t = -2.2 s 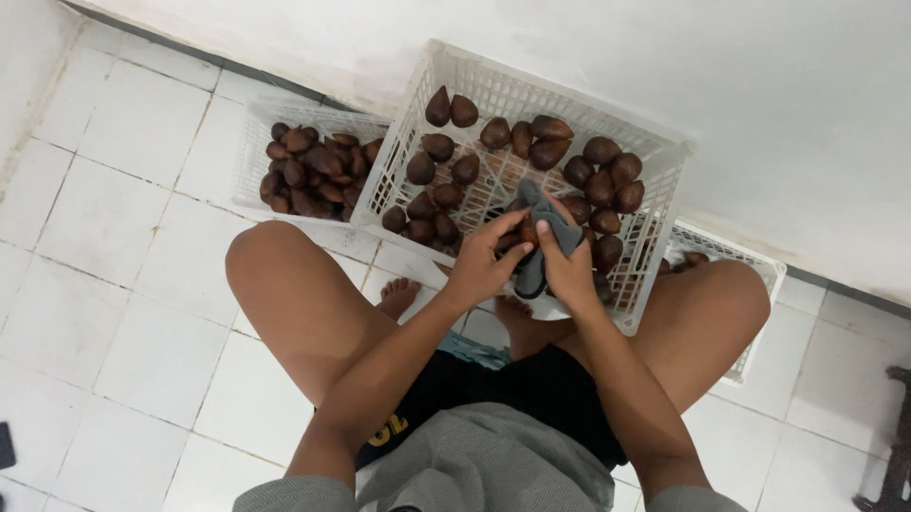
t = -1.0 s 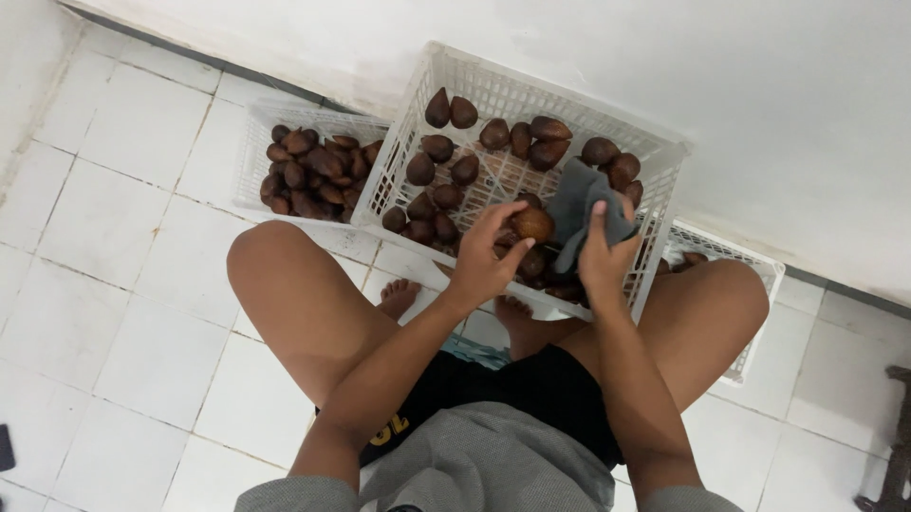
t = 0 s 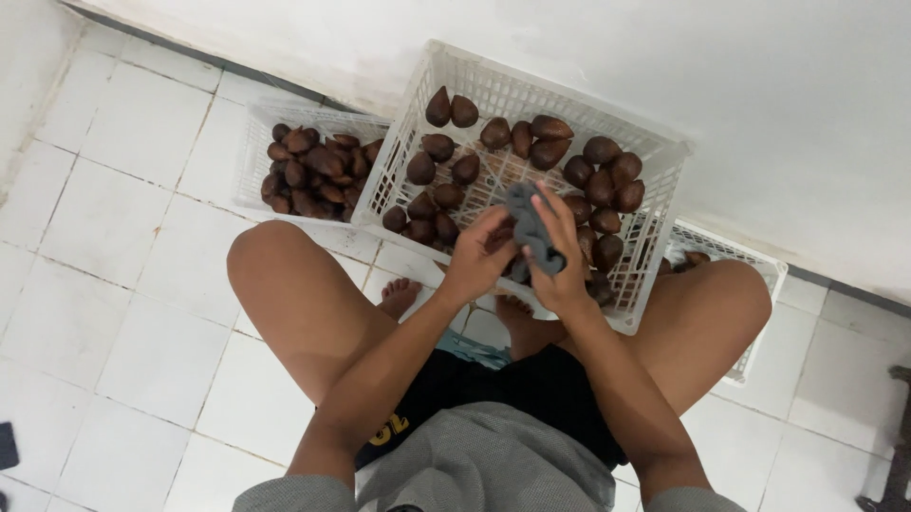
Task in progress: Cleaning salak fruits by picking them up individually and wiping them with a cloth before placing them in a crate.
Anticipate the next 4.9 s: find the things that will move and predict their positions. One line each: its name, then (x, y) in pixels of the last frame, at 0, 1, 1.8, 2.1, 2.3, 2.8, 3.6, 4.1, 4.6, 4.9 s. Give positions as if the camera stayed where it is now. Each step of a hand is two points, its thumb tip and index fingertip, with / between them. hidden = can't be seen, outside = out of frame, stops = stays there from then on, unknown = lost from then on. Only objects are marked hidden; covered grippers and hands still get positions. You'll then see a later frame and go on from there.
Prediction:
grey cloth: (532, 232) (551, 246) (550, 236) (563, 223) (558, 225) (549, 227) (552, 224) (549, 230) stops
brown salak fruit: (504, 232) (547, 226) (513, 217) (504, 212) (500, 216) (491, 224) (502, 217) (499, 209) stops
left hand: (521, 236)/(528, 210) (507, 207)/(514, 215) (529, 228)/(513, 191) (507, 215)/(499, 187) (493, 211)/(504, 186) (481, 197)/(507, 204) (493, 204)/(504, 189) (476, 198)/(498, 187) (471, 191)/(495, 182) (507, 219)/(501, 183)
right hand: (523, 240)/(532, 192) (582, 206)/(561, 206) (574, 213)/(571, 208) (590, 206)/(592, 200) (588, 209)/(594, 202) (567, 213)/(551, 202) (568, 205)/(571, 187) (567, 210)/(572, 205) stops

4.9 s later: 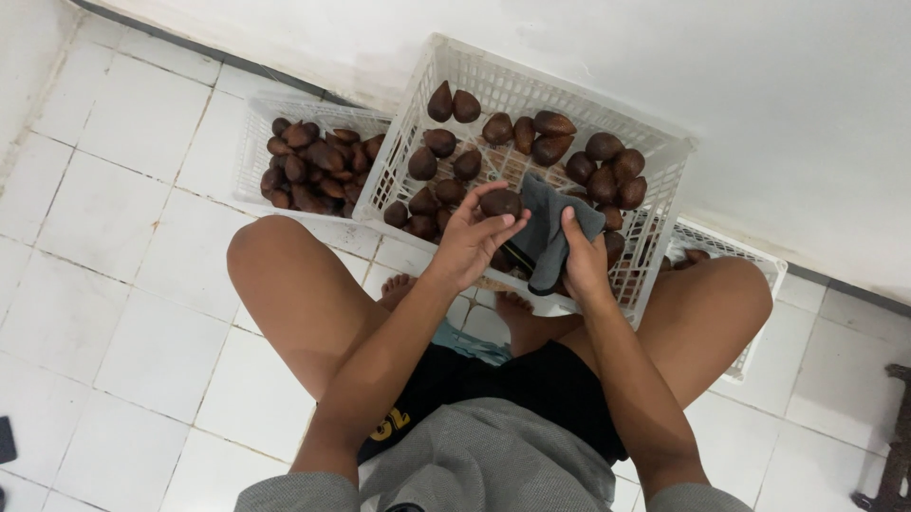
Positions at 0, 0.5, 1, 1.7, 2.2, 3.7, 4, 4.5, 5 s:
grey cloth: (549, 230) (550, 231) (552, 231) (556, 228) (551, 232) (520, 229) (552, 230) (534, 234) (558, 232)
brown salak fruit: (500, 205) (500, 212) (510, 212) (522, 216) (531, 235) (489, 220) (532, 234) (502, 226) (531, 227)
left hand: (509, 217)/(504, 182) (510, 223)/(510, 193) (529, 234)/(520, 191) (520, 217)/(522, 186) (544, 251)/(536, 218) (516, 224)/(504, 194) (544, 256)/(538, 217) (524, 229)/(520, 205) (540, 241)/(530, 211)
right hand: (566, 208)/(567, 206) (566, 205)/(567, 205) (567, 205)/(569, 205) (559, 211)/(562, 188) (556, 210)/(565, 207) (512, 244)/(516, 194) (562, 205)/(567, 191) (527, 254)/(532, 196) (570, 208)/(572, 189)

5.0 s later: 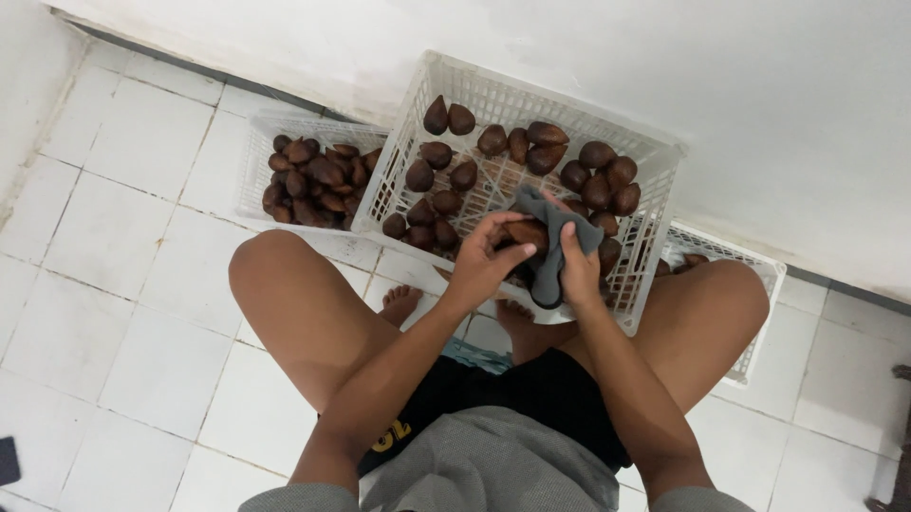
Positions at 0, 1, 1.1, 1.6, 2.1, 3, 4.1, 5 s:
grey cloth: (552, 238) (560, 240) (560, 240) (564, 246) (568, 244) (575, 229) (559, 232) (549, 235)
brown salak fruit: (525, 233) (540, 254) (540, 256) (542, 259) (544, 256) (530, 227) (518, 216) (507, 218)
left hand: (534, 247)/(523, 218) (546, 268)/(554, 236) (547, 269)/(554, 237) (547, 277)/(546, 248) (549, 274)/(546, 244) (516, 230)/(518, 203) (499, 214)/(510, 187) (505, 211)/(498, 209)
right hand: (563, 214)/(564, 195) (575, 220)/(572, 212) (579, 220)/(569, 216) (592, 227)/(579, 215) (593, 216)/(589, 207) (611, 206)/(597, 206) (573, 228)/(569, 194) (523, 240)/(549, 199)

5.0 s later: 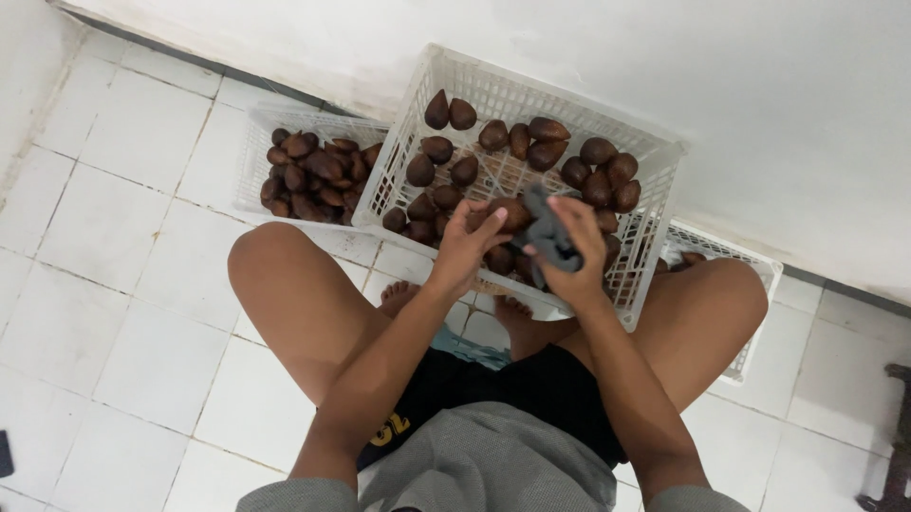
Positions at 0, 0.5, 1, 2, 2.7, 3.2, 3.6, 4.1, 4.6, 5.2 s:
grey cloth: (549, 233) (533, 242) (565, 223) (531, 236) (552, 239) (563, 211) (541, 225) (569, 193) (434, 211) (259, 166)
brown salak fruit: (507, 216) (501, 233) (516, 219) (491, 226) (527, 233) (510, 213) (502, 216) (473, 198) (391, 200) (227, 144)
left hand: (505, 209)/(498, 207) (514, 221)/(506, 228) (513, 219)/(508, 202) (508, 228)/(504, 212) (531, 248)/(532, 216) (514, 226)/(503, 195) (507, 231)/(495, 202) (473, 218)/(447, 194) (402, 215)/(381, 181) (3, 159)/(37, 165)
right hand: (524, 238)/(550, 197) (531, 236)/(529, 214) (571, 201)/(588, 206) (532, 258)/(528, 212) (561, 202)/(550, 247) (570, 194)/(585, 192) (516, 228)/(533, 207) (574, 193)/(606, 173) (410, 223)/(415, 170) (244, 159)/(269, 140)

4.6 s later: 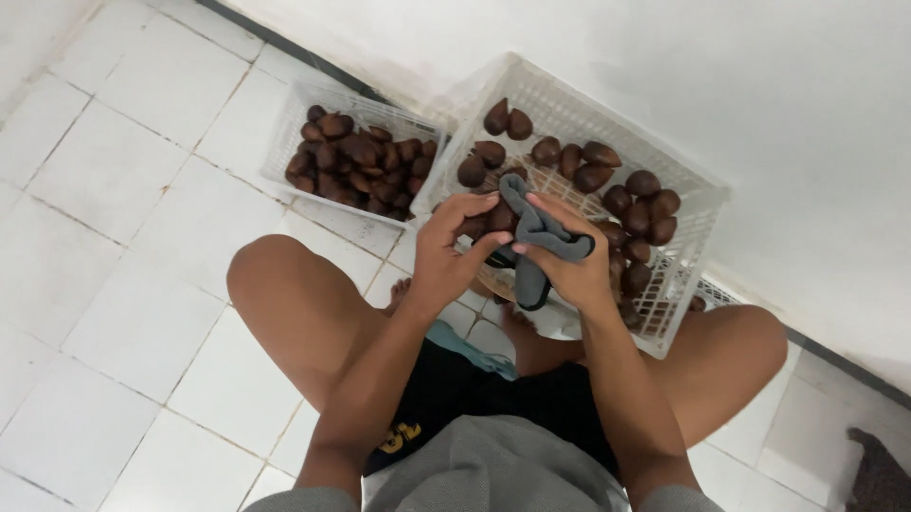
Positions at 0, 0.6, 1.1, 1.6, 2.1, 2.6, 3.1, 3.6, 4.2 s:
grey cloth: (538, 236) (357, 155) (346, 192) (346, 204) (337, 206) (306, 183) (457, 150) (679, 251) (677, 268)
brown salak fruit: (498, 218) (330, 126) (335, 172) (339, 187) hidden hidden hidden hidden hidden
brown salak fruit: (517, 195) (517, 195) (517, 195) (517, 195) (517, 195) (517, 195) (517, 195) (517, 195) (481, 193)
left hand: (508, 234)/(496, 198) (138, 102)/(167, 114) (155, 94)/(169, 107) (153, 81)/(169, 80) (165, 83)/(177, 80) (159, 92)/(177, 76) (242, 96)/(263, 109) (402, 153)/(409, 143) (487, 209)/(491, 190)
right hand: (508, 242)/(529, 193) (350, 145)/(368, 130) (330, 166)/(364, 183) (328, 184)/(361, 201) (326, 183)/(355, 199) (311, 175)/(324, 169) (474, 159)/(491, 148) (693, 252)/(715, 229) (699, 266)/(709, 261)

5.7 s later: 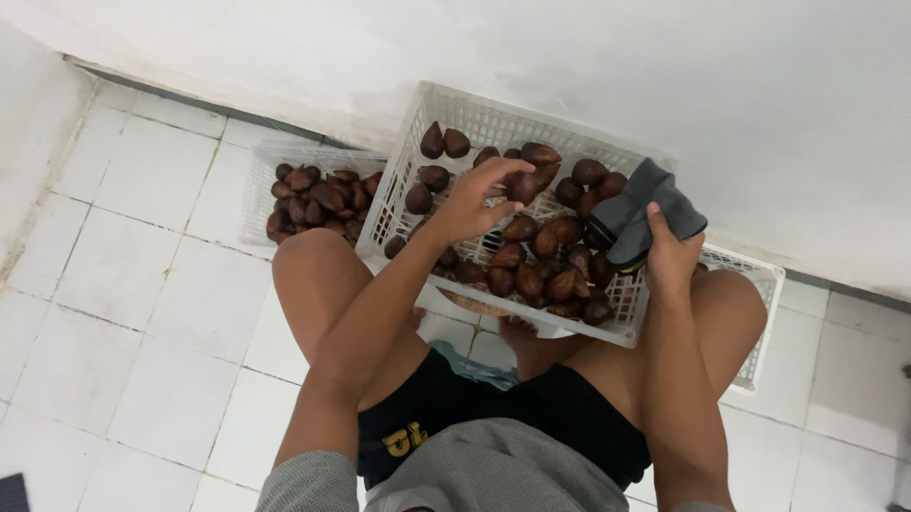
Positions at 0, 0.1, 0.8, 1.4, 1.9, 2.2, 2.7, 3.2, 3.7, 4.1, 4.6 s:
grey cloth: (641, 213) (640, 213) (617, 215) (593, 223) (594, 223) (593, 222) (584, 241) (558, 257) (562, 247) (581, 248) (578, 252)
brown salak fruit: (521, 185) (522, 187) (520, 209) (524, 213) (524, 212) (525, 212) (525, 213) (527, 227) (530, 228) stops
left hand: (520, 202)/(533, 164) (520, 203)/(532, 167) (521, 227)/(515, 194) (523, 227)/(530, 200) (520, 227)/(519, 230) (521, 224)/(516, 212) (525, 225)/(528, 194) (530, 244)/(543, 216) (527, 243)/(542, 210) (531, 241)/(538, 204) (539, 243)/(545, 208)
right hand: (652, 200)/(663, 199) (652, 199)/(663, 197) (630, 211)/(647, 193) (607, 219)/(614, 194) (608, 218)/(615, 196) (607, 219)/(615, 196) (580, 235)/(590, 218) (550, 241)/(553, 229) (559, 229)/(568, 225) (553, 239)/(574, 223) (554, 240)/(569, 230)

